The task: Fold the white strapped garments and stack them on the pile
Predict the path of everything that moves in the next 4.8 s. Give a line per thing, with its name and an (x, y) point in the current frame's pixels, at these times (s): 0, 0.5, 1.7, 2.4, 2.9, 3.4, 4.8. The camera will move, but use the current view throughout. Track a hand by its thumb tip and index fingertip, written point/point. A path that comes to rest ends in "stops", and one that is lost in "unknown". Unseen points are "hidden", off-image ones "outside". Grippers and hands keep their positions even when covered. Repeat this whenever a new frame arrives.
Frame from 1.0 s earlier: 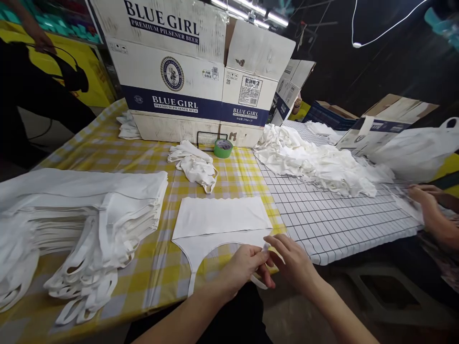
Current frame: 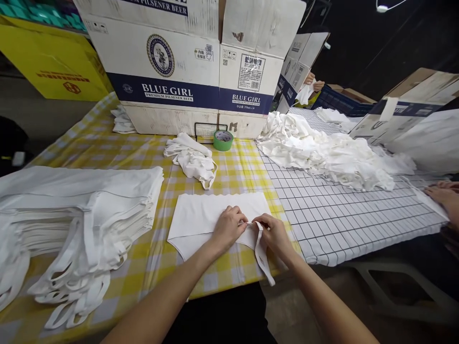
left hand: (247, 223)/(249, 224) (248, 222)/(249, 224) (251, 215)/(258, 208) (257, 219)/(265, 206) (230, 209)/(232, 191) (204, 222)/(209, 205) unknown
right hand: (262, 225)/(252, 224) (261, 222)/(251, 222) (260, 240)/(257, 233) (276, 302)/(275, 284) (229, 330)/(229, 302) (181, 316)/(180, 308) unknown

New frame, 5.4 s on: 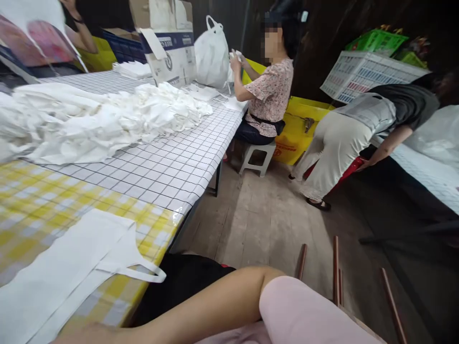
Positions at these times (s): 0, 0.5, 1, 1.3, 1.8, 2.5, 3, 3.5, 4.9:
white strapped garment: hidden outside outside outside outside outside outside outside (50, 319)

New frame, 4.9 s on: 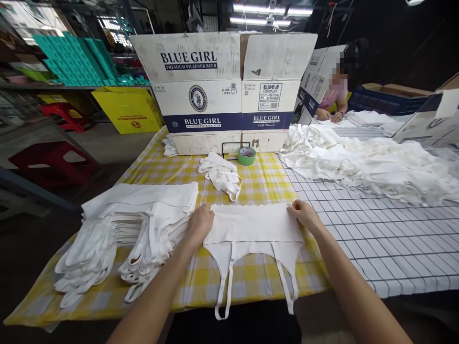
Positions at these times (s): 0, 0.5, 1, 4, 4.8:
white strapped garment: (254, 232) (252, 225) (255, 224) (23, 274) (147, 207)
left hand: (210, 210)/(210, 212) (213, 209)/(218, 204) (243, 231)/(243, 211) outside (115, 195)/(116, 187)
right hand: (290, 208)/(295, 210) (288, 202)/(286, 194) (274, 212)/(274, 200) (143, 208)/(141, 187) (191, 188)/(190, 180)

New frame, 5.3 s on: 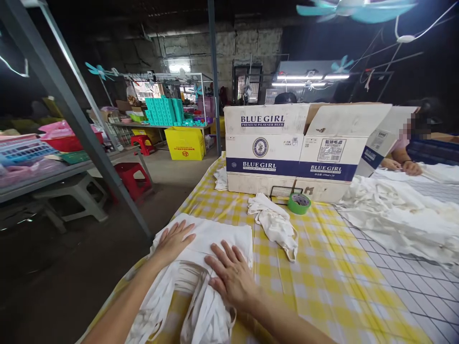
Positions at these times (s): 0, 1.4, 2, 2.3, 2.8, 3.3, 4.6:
white strapped garment: (274, 222) (320, 266) outside outside outside outside hidden
left hand: (194, 235)/(193, 225) (310, 296)/(289, 253) (312, 291)/(308, 306) (317, 300)/(305, 314) (335, 311)/(337, 304) outside unknown
right hand: (211, 278)/(206, 257) (346, 205)/(345, 221) (336, 273)/(328, 261) (312, 287)/(303, 275) (367, 283)/(355, 281) (392, 275)/(369, 268) unknown

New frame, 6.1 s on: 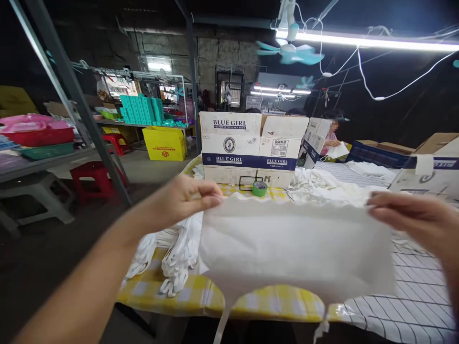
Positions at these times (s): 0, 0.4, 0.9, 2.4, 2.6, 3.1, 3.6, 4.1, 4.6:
white strapped garment: (296, 248) (265, 255) (261, 245) (262, 252) stops
left hand: (218, 206)/(218, 209) (237, 229)/(237, 231) (232, 245)/(233, 229) (225, 245)/(230, 239) (228, 235)/(232, 229) (228, 233)/(235, 223) (229, 233)/(227, 218) (237, 240)/(238, 227) (230, 226)/(228, 229)
right hand: (350, 221)/(345, 218) (288, 233)/(289, 238) (278, 229)/(276, 221) (294, 235)/(296, 237) (292, 235)/(295, 233) (295, 234)/(294, 233) (291, 232)/(291, 227) (286, 234)/(285, 226) (294, 232)/(294, 236)

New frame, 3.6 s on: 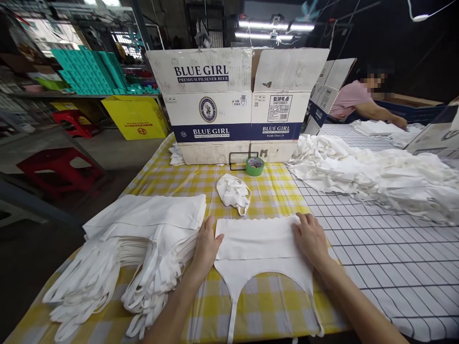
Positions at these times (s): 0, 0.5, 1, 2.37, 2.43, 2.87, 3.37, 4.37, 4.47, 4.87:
left hand: (219, 233)/(214, 214) (229, 242)/(229, 225) (219, 224)/(217, 227) (306, 271)/(303, 242) (308, 272)/(302, 242) (308, 273)/(303, 242) (347, 342)/(355, 309) (311, 314)/(309, 327) (310, 313)/(306, 326) (297, 290)/(292, 308)
right hand: (296, 223)/(295, 215) (290, 227)/(287, 215) (299, 222)/(299, 226) outside outside outside unknown

